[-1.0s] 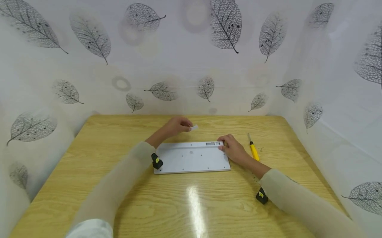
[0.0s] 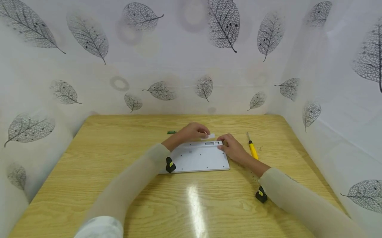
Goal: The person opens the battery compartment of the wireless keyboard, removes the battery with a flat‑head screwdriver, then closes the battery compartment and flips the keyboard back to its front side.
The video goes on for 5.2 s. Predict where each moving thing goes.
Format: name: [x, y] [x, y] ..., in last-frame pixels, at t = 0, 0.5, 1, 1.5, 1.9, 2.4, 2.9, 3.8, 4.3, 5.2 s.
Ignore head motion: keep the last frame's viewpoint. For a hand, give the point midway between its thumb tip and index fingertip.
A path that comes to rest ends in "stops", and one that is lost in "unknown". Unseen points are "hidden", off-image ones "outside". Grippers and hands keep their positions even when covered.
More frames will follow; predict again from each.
small white battery cover: [211, 136] [215, 139] [215, 142] [214, 143] [214, 143] [215, 143] [215, 143] [215, 143] [215, 143] hidden
left hand: [209, 136] [214, 139] [215, 141] [214, 142] [213, 141] [213, 142] [212, 144] [212, 142] [212, 141] [218, 143]
right hand: [218, 143] [218, 142] [218, 143] [217, 143] [217, 143] [217, 143] [218, 143] [217, 143] [217, 143] [225, 150]

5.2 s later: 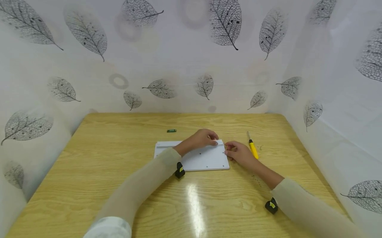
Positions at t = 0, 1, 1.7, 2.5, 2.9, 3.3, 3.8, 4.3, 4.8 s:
white wireless keyboard: [192, 156] [192, 156] [193, 155] [195, 148] [197, 145] [198, 142] [199, 139] [200, 136] [200, 134]
left hand: [218, 142] [224, 144] [226, 140] [224, 126] [224, 119] [221, 112] [217, 106] [211, 99] [203, 96]
right hand: [225, 149] [227, 163] [228, 163] [230, 149] [231, 142] [231, 135] [229, 130] [225, 123] [217, 120]

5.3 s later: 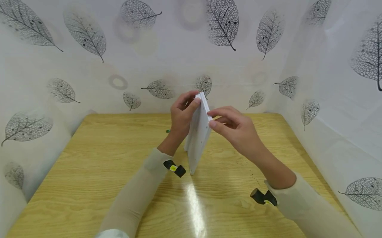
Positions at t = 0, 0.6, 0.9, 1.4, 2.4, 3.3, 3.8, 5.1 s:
white wireless keyboard: [197, 133] [192, 133] [188, 133] [182, 133] [173, 135] [158, 143] [163, 149] [183, 155]
left hand: [198, 96] [190, 97] [184, 97] [175, 97] [160, 101] [128, 115] [128, 129] [148, 143]
right hand: [209, 120] [199, 120] [192, 121] [181, 122] [176, 132] [174, 152] [181, 153] [195, 154]

